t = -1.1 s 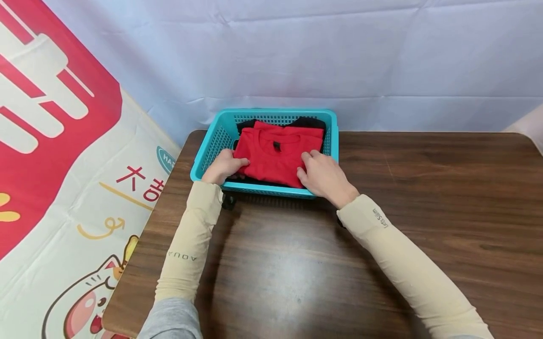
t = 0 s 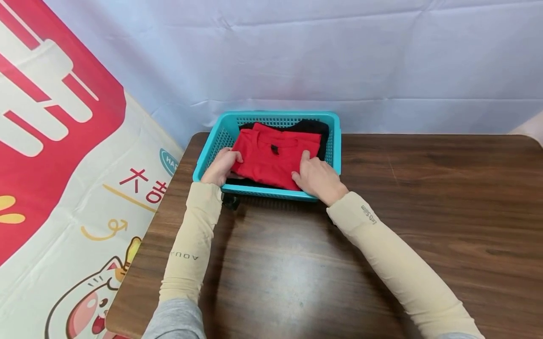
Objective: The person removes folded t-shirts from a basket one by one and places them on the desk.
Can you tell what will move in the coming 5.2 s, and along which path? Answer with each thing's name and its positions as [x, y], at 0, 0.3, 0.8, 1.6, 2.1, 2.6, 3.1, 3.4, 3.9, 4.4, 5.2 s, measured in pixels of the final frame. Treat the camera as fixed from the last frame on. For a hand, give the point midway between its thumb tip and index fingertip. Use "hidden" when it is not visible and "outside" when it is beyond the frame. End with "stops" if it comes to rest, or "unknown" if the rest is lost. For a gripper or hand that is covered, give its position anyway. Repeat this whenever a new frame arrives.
red folded t-shirt: [276, 157] [274, 158] [274, 158] [273, 159] [273, 158] [272, 158] [270, 157] [269, 153] [269, 147] [272, 148] [298, 155]
left hand: [249, 155] [253, 153] [256, 147] [254, 154] [260, 157] [261, 160] [260, 158] [258, 155] [256, 149] [255, 146] [274, 148]
right hand: [305, 169] [302, 162] [300, 153] [298, 155] [296, 163] [295, 163] [299, 156] [298, 153] [300, 145] [304, 141] [337, 144]

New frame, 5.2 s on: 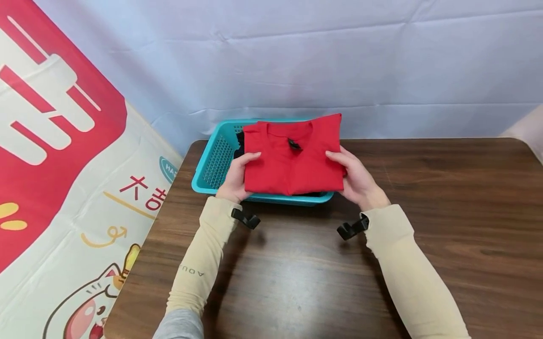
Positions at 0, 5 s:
red folded t-shirt: [293, 158] [389, 193]
left hand: [270, 153] [355, 195]

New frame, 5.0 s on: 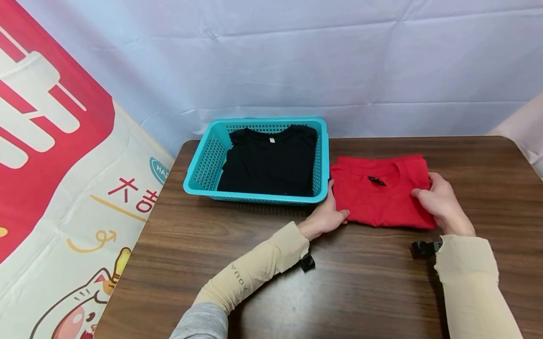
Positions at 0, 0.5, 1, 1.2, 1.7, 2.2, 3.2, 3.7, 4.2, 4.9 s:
left hand: [348, 194] [355, 204] [357, 203] [357, 204] [356, 205] [358, 212] [314, 180] [261, 160] [250, 163] [243, 164]

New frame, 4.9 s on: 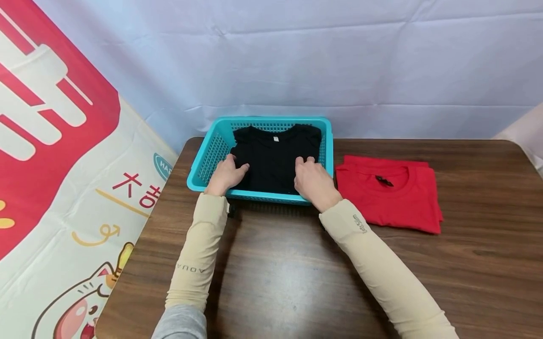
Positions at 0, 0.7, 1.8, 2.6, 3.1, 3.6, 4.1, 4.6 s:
left hand: [248, 161] [245, 160] [243, 158] [257, 167] [238, 152] stops
right hand: [307, 173] [300, 176] [296, 174] [301, 155] [301, 154] [299, 153] [296, 161] unknown

